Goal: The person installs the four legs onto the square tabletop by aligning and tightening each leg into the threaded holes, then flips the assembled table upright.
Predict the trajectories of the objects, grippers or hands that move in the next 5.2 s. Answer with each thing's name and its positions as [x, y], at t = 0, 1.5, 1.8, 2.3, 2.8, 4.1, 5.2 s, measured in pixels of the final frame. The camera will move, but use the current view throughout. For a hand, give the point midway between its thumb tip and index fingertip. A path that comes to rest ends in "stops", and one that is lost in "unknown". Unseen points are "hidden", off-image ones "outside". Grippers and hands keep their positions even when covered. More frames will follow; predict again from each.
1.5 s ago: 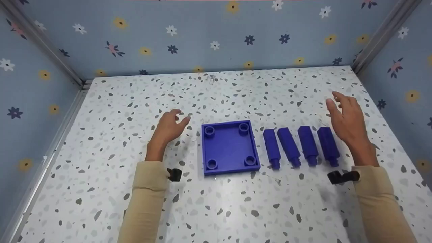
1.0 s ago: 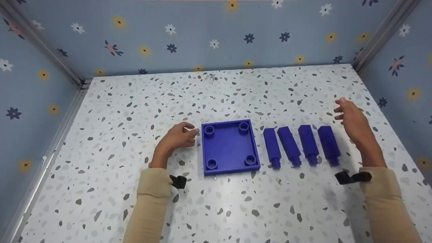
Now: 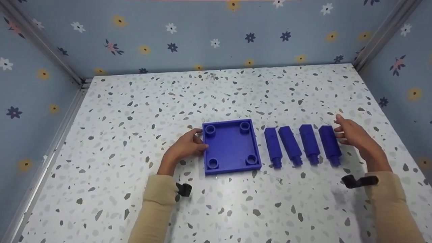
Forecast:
blue square table leg with threaded end: [330, 144] [332, 144] [333, 142] [330, 134] [322, 130] [285, 123] [255, 122]
right hand: [331, 115] [324, 128] [328, 126] [326, 117] [318, 113] [282, 107] [252, 106]

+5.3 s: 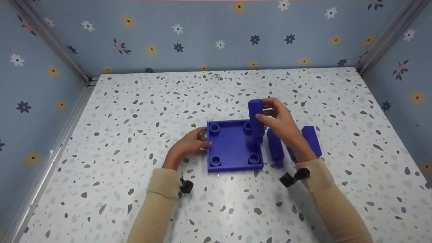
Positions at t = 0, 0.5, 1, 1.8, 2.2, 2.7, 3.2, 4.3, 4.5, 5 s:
blue square table leg with threaded end: [257, 121] [244, 116] [232, 116] [216, 115] [214, 117] stops
right hand: [253, 105] [241, 103] [229, 103] [213, 105] [212, 107] [211, 110] [211, 110] [207, 101] stops

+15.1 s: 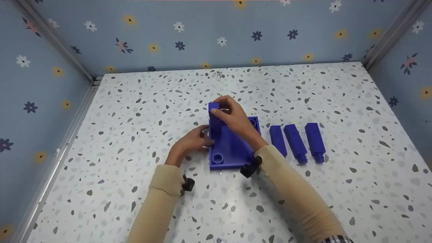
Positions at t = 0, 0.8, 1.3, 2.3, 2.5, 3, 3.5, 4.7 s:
right hand: [208, 103] [208, 105] [207, 105] [208, 105] [208, 105] [209, 105] [218, 106] [242, 107]

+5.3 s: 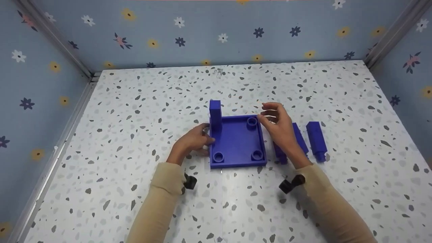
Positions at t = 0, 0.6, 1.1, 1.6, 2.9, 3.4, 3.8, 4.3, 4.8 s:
right hand: [256, 107] [269, 109] [277, 112] [285, 111] [309, 117] [313, 121] [313, 124] [310, 126] [314, 124]

